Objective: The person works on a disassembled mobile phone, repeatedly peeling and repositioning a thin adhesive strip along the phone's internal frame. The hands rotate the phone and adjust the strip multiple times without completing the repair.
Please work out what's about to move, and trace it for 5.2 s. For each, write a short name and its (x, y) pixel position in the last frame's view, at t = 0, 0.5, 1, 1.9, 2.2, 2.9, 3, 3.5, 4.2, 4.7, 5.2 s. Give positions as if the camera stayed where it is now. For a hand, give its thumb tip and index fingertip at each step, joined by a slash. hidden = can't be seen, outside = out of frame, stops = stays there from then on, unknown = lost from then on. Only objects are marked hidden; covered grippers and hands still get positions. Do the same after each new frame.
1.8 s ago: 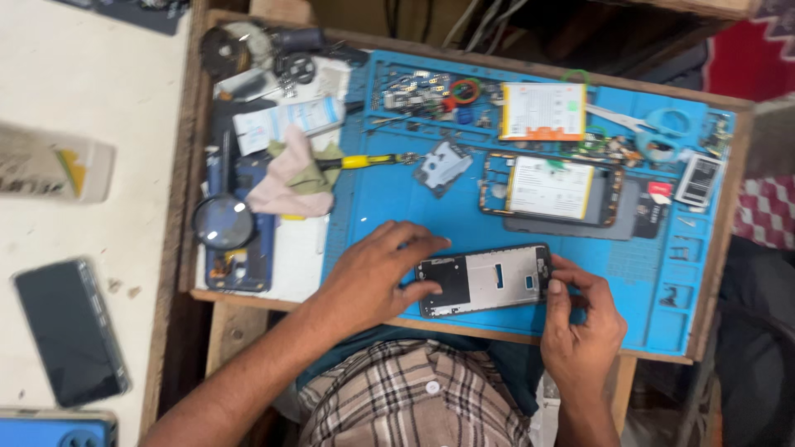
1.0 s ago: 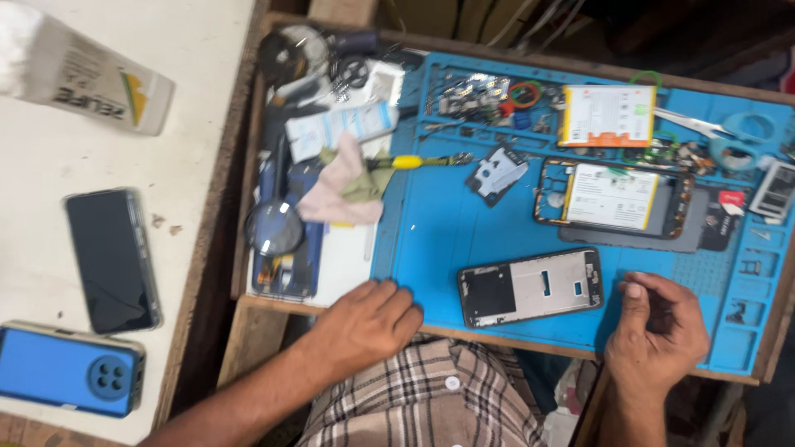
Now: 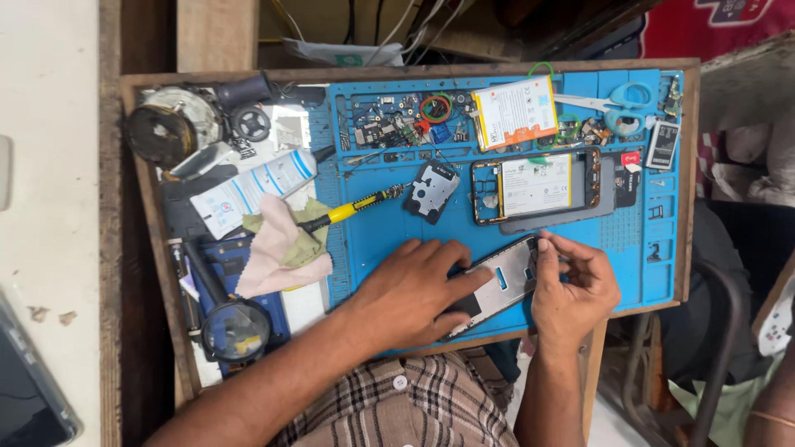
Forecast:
black and silver phone display frame: (494, 284) (491, 281) (482, 280) (483, 274) (491, 270) (482, 265) (483, 265) (488, 268) (485, 301) (540, 359) (540, 359)
left hand: (467, 331)/(493, 274) (450, 354)/(480, 269) (453, 341)/(476, 270) (453, 340)/(472, 274) (455, 342)/(475, 275) (448, 334)/(475, 269) (448, 336)/(472, 273) (449, 335)/(462, 273) (442, 336)/(454, 295) (429, 384)/(431, 377) (450, 425)/(452, 391)
right hand: (546, 241)/(557, 242) (542, 244)/(553, 245) (529, 243)/(535, 247) (526, 241)/(535, 246) (539, 240)/(552, 244) (509, 247)/(519, 253) (501, 249)/(511, 256) (506, 244)/(521, 251) (522, 249)/(532, 255) (659, 308)/(672, 315) (696, 330)/(707, 335)

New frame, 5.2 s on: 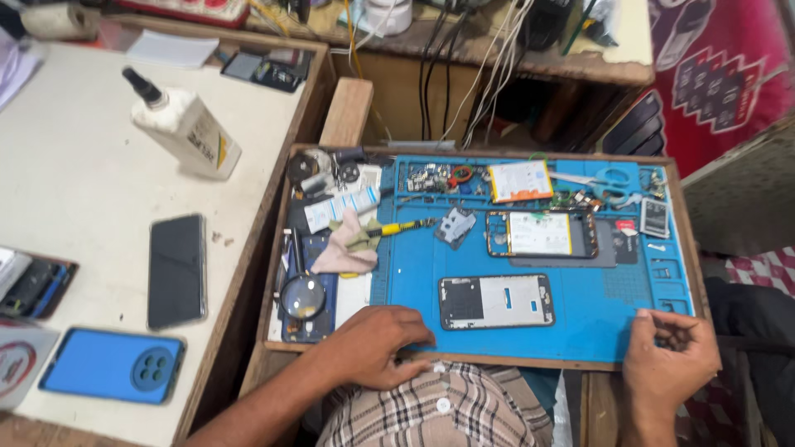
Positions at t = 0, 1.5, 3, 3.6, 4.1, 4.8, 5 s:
black and silver phone display frame: (497, 302) (485, 279) stops
left hand: (426, 371)/(430, 346) (452, 337)/(462, 261) (433, 346)/(439, 299) (430, 344)/(438, 302) (432, 343)/(432, 306) (433, 342)/(447, 295) (438, 348)/(444, 294)
right hand: (644, 313)/(654, 317) (533, 236)/(539, 238) (448, 278)/(451, 270) (440, 278)/(445, 272) (442, 269)/(450, 266) (491, 259)/(498, 259) (455, 270)/(461, 266)

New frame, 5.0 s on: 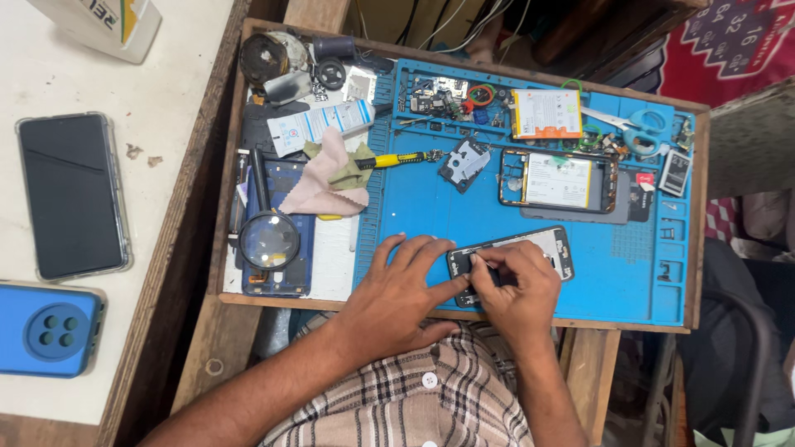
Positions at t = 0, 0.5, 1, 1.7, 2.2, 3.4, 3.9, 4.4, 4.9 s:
left hand: (453, 334)/(465, 279) (452, 330)/(459, 282) (448, 326)/(466, 279) (477, 331)/(470, 278) (480, 314)/(478, 261) stops
right hand: (477, 257)/(485, 253) (468, 256)/(475, 253) (504, 245)/(512, 245) (545, 229)/(552, 231) (503, 248)/(508, 250) (540, 232)/(546, 234) (555, 227)/(561, 229) (504, 245)/(510, 247) (529, 240)/(535, 235)

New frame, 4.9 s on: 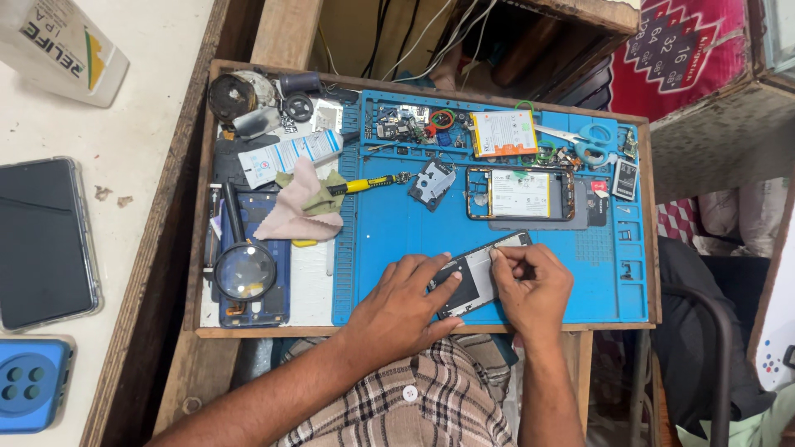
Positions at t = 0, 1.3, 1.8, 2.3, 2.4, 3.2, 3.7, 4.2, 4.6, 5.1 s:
right hand: (496, 254)/(501, 249) (531, 239)/(538, 235) (527, 239)/(533, 237) (521, 240)/(527, 236) (513, 245)/(519, 242) (493, 252)/(499, 250) (501, 247)/(505, 245) (502, 251)/(509, 251) (474, 266)/(478, 265) (477, 262)/(482, 260)

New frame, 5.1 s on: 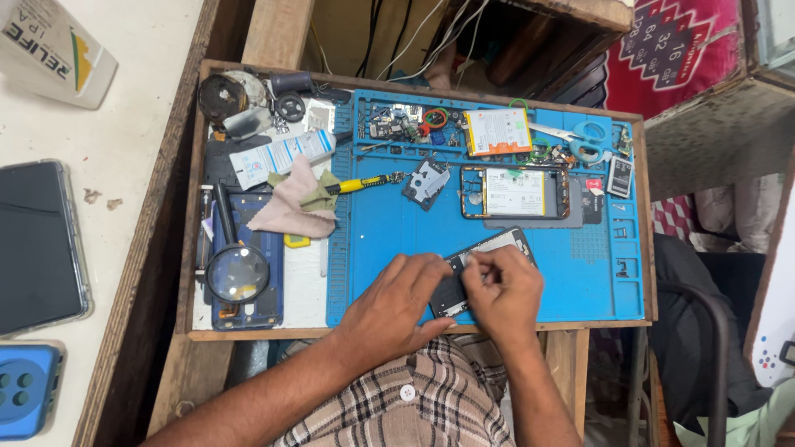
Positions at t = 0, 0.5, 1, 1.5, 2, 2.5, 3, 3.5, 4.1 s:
left hand: (449, 328)/(445, 267) (444, 327)/(443, 252) (444, 329)/(439, 250) (444, 327)/(438, 251) (443, 322)/(438, 252) (446, 325)/(438, 249) (449, 325)/(439, 247) (447, 326)/(445, 261) (446, 323)/(445, 263)
right hand: (471, 258)/(476, 257) (458, 261)/(464, 259) (456, 262)/(462, 260) (458, 259)/(463, 258) (428, 281)/(436, 277) (474, 251)/(479, 249) (504, 237)/(510, 235) (524, 252)/(529, 244) (496, 243)/(501, 238)

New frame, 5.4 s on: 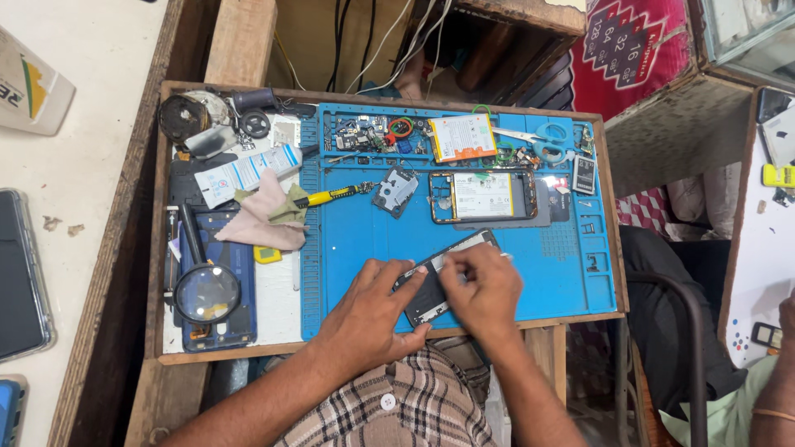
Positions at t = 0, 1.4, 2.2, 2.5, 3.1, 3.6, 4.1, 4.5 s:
right hand: (446, 261)/(453, 261) (460, 251)/(468, 247) (460, 252)/(468, 250) (460, 251)/(467, 250) (483, 243)/(489, 244) (465, 247)/(471, 248) (456, 257)/(465, 259) (483, 238)/(491, 241)

